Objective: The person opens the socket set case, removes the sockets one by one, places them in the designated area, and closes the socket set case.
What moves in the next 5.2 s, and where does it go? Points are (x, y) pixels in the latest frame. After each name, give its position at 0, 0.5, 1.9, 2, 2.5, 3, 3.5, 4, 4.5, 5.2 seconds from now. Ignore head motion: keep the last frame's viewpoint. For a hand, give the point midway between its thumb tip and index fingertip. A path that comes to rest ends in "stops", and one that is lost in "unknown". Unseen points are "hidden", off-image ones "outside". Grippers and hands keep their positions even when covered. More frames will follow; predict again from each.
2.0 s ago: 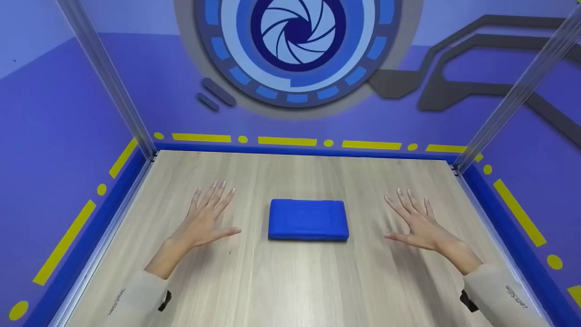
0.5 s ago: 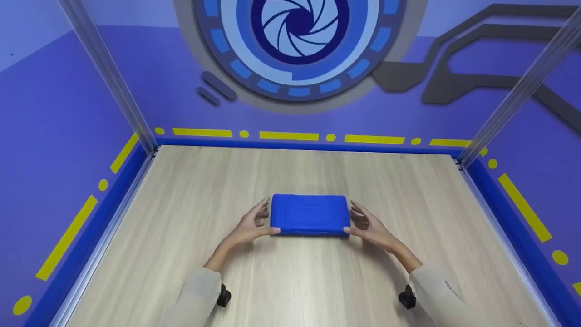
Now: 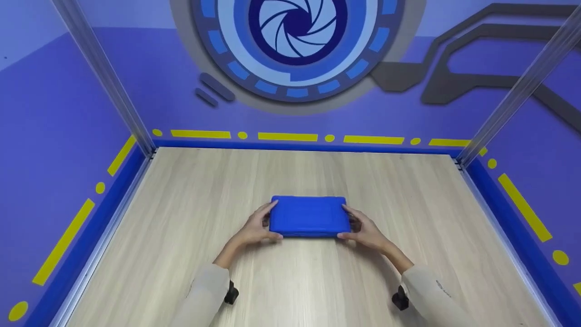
blue plastic socket set case: (310, 217) (309, 221) (313, 219) (314, 219) (314, 219) (314, 220) (314, 220) (313, 224) (313, 226) (312, 230)
left hand: (283, 220) (285, 228) (287, 226) (288, 226) (288, 226) (287, 228) (287, 230) (286, 234) stops
right hand: (343, 223) (343, 228) (353, 241) (347, 245) (317, 236) (315, 234) (315, 236) (328, 252) (356, 229) (350, 238)

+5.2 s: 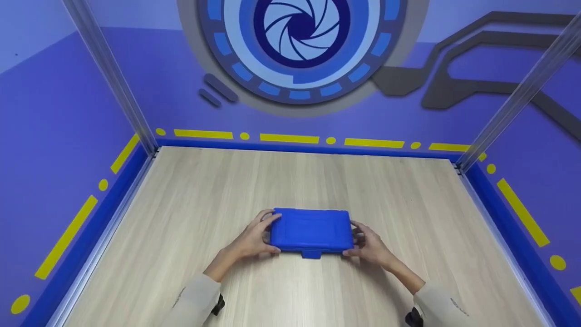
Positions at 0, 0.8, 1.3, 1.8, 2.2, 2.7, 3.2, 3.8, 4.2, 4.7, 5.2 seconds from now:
blue plastic socket set case: (311, 231) (312, 230) (313, 230) (314, 223) (314, 219) (313, 219) (314, 225) (313, 234) stops
left hand: (284, 235) (284, 230) (285, 219) (281, 227) (282, 228) (283, 232) (283, 236) (280, 242) stops
right hand: (349, 240) (350, 239) (353, 224) (353, 197) (351, 195) (342, 217) (343, 226) (345, 235) (344, 237) (345, 238) (330, 215)

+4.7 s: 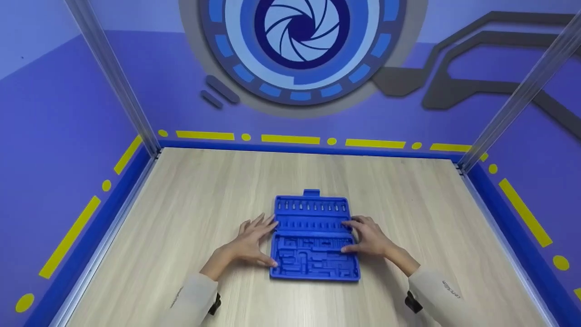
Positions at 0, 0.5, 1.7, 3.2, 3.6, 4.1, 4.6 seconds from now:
small metal bit socket: (281, 205) (281, 205) (281, 205) (281, 195) (282, 196) (295, 203) (319, 205)
right hand: (346, 238) (331, 215) (286, 208) (282, 209) (286, 203) (300, 207) (323, 207)

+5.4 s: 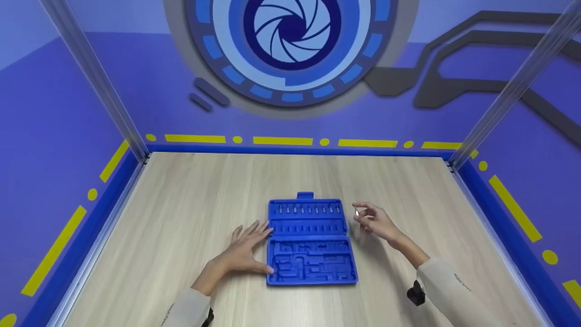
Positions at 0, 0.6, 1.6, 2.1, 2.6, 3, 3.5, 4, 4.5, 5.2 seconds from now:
small metal bit socket: (357, 213) (362, 221) (360, 229) stops
right hand: (357, 215) (362, 223) (359, 233) (361, 232) (361, 231) (361, 222) (334, 214) (304, 212) (285, 211) (285, 209)

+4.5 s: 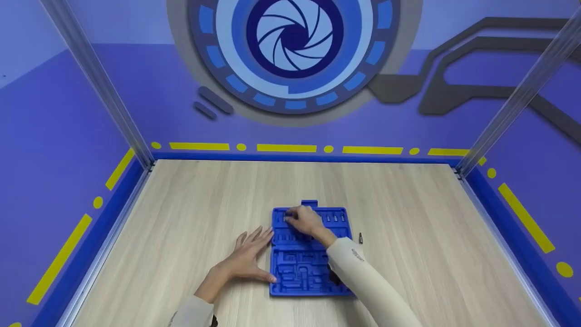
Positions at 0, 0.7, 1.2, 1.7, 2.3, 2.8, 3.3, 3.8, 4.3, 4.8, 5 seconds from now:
small metal bit socket: (285, 217) (285, 217) (285, 213) (285, 215) (289, 217) (311, 220) (341, 223) (359, 229) (368, 234) (367, 239) (366, 240)
right hand: (289, 219) (288, 217) (286, 218) (285, 220) (291, 218) (311, 220) (341, 224) (359, 234) (368, 237) stops

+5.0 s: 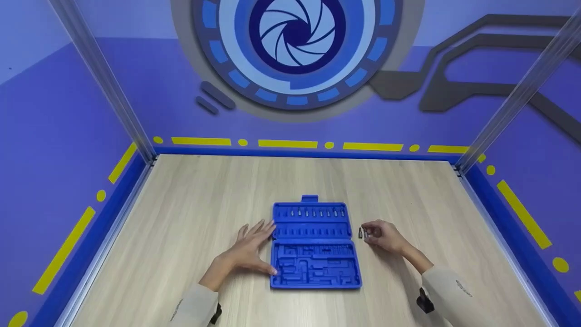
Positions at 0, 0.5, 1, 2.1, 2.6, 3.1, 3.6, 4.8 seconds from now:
right hand: (366, 236) (365, 235) (365, 225) (301, 212) stops

